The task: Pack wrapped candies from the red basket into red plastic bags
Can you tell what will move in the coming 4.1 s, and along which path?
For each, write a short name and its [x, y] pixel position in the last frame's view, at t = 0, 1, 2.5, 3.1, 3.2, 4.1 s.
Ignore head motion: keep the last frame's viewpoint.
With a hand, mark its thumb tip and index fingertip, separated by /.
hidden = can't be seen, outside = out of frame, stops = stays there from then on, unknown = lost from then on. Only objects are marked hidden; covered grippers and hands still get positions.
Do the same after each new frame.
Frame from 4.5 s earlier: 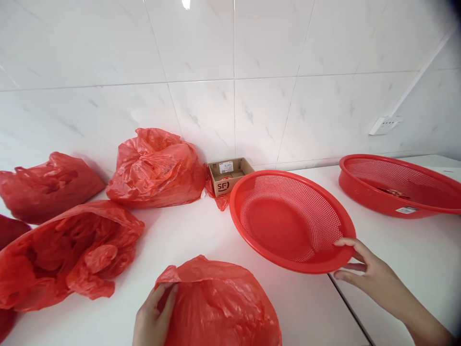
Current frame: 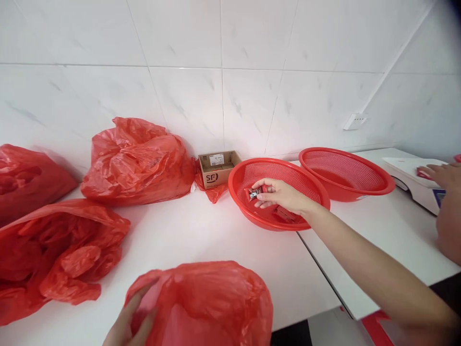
red plastic bag: [205, 306] [219, 271] [211, 255] [212, 265] [208, 269] [207, 265]
dark wrapped candy: [254, 193] [199, 231] [196, 260] stops
red candy with gold lettering: hidden hidden hidden [207, 226] [204, 228] [195, 244]
left hand: [152, 301]/[154, 278] [196, 233]/[199, 238] [188, 230]/[183, 213] [190, 234]/[197, 231] [193, 238]/[198, 237] [182, 228]/[186, 233]
right hand: [257, 196]/[252, 191] [200, 238]/[207, 232] [234, 211]/[239, 220] [206, 231]/[199, 216] [205, 234]/[199, 223] [203, 245]/[200, 239]

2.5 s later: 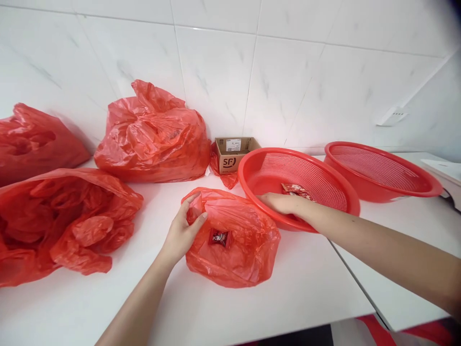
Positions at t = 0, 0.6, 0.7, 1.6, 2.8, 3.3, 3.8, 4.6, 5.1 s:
red plastic bag: [230, 240] [235, 251] [231, 254] [228, 250] [230, 255] [228, 248] [232, 246] [232, 258] [233, 254]
red candy with gold lettering: hidden [228, 209] [224, 210] [213, 227] hidden [207, 240] [207, 240] hidden hidden
bride-and-groom candy packet: [300, 206] [300, 206] [300, 206] [300, 206] [223, 224] [233, 240] stops
red candy with round white label: hidden hidden hidden hidden [278, 199] [278, 199] [256, 209] [222, 225] [221, 218]
left hand: [207, 211]/[201, 193] [212, 214]/[217, 213] [215, 219]/[219, 220] [202, 206]/[204, 214] [204, 207]/[211, 210] [204, 210]/[207, 202] [205, 209]/[207, 201] [216, 232]/[212, 237] [212, 223]/[213, 231]
right hand: [256, 197]/[261, 208] [233, 212]/[225, 194] [229, 215]/[223, 202] [224, 228]/[221, 221] [232, 217]/[228, 197] [250, 236]/[234, 219] [282, 206]/[284, 206] [235, 220]/[226, 229] [237, 219]/[231, 215]

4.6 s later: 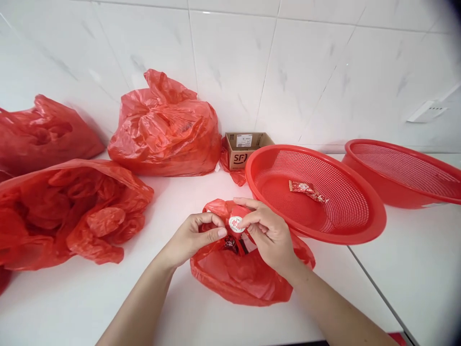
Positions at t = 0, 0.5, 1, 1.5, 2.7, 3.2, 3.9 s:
red plastic bag: [245, 259] [246, 256] [246, 256] [241, 245] [246, 247] [241, 257] [239, 253]
red candy with round white label: [235, 224] [234, 217] [236, 227] hidden [223, 226] stops
red and gold patterned candy packet: [301, 187] [301, 187] [301, 187] [301, 187] [279, 198] [245, 205] [229, 227]
left hand: [228, 231]/[224, 236] [224, 222]/[225, 230] [226, 228]/[223, 238] [213, 208]/[212, 210] [217, 210]/[217, 200] [230, 227]/[232, 220] [214, 223]/[213, 233]
right hand: [248, 220]/[240, 229] [251, 218]/[246, 215] [246, 218]/[250, 217] [238, 229]/[228, 217] [282, 196]/[276, 204] [251, 205]/[246, 200] [243, 206]/[245, 210]

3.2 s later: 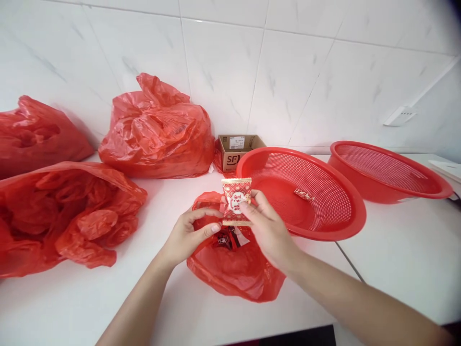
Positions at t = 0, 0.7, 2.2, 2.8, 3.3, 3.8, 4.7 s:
red plastic bag: [234, 252] [232, 248] [237, 242] [238, 246] [229, 246] [233, 237] [249, 314]
red and gold patterned candy packet: [236, 202] [222, 224] [225, 241] stops
small red and white candy packet: [304, 195] [304, 195] [299, 194] [258, 200] [221, 214] hidden hidden
left hand: [223, 224]/[225, 218] [208, 221]/[207, 231] [203, 212]/[210, 202] [207, 212]/[213, 203] [206, 211]/[211, 201] [194, 205]/[192, 192] [164, 260]/[175, 235]
right hand: [242, 202]/[238, 197] [235, 203]/[237, 208] [294, 194]/[294, 196] [265, 188]/[246, 186] [243, 231]/[220, 223] [286, 267]/[277, 257] unknown

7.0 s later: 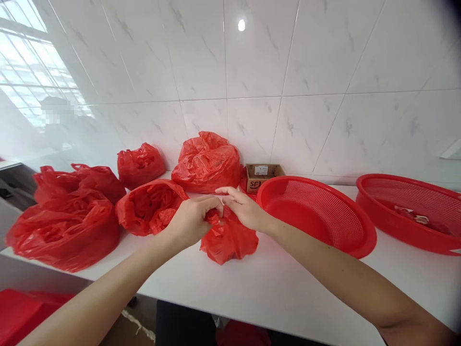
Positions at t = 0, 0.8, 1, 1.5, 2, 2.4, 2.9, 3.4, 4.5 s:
red plastic bag: [228, 235] [226, 226] [225, 248] [226, 233] [218, 237] [229, 256] [232, 238] [228, 257] [217, 269]
left hand: [209, 220]/[221, 219] [191, 217]/[203, 229] [220, 210]/[227, 213] [228, 207]/[226, 209] [207, 202]/[204, 214] [228, 219]/[224, 227] [227, 226]/[219, 228] [222, 233]/[215, 233] [221, 248]/[224, 250]
right hand: [224, 198]/[215, 193] [241, 191]/[242, 202] [221, 193]/[223, 205] [213, 206]/[211, 215] [223, 234]/[222, 236] [232, 194]/[229, 206] [231, 217]/[231, 217] [227, 241]/[227, 241] [229, 254]/[230, 254]

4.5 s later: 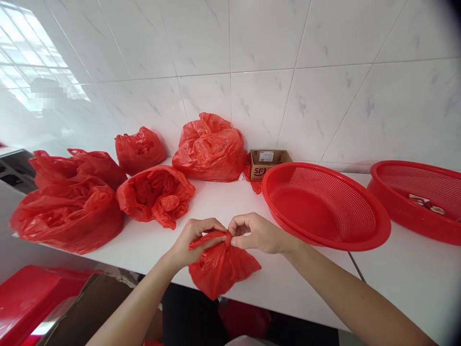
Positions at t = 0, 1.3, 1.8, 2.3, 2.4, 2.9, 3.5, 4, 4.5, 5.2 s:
red plastic bag: [221, 263] hidden hidden [142, 323] [142, 323] hidden hidden hidden hidden hidden
red plastic bag: hidden hidden hidden hidden hidden hidden [177, 205] [227, 241] [250, 243] [210, 258]
right hand: [233, 243]/[234, 243] [228, 281]/[224, 285] [225, 279]/[223, 282] [226, 278]/[222, 281] [226, 278]/[221, 281] [228, 277]/[221, 280] [227, 273]/[223, 268] [264, 238]/[257, 236] [286, 239]/[278, 237] [413, 229]/[407, 221]

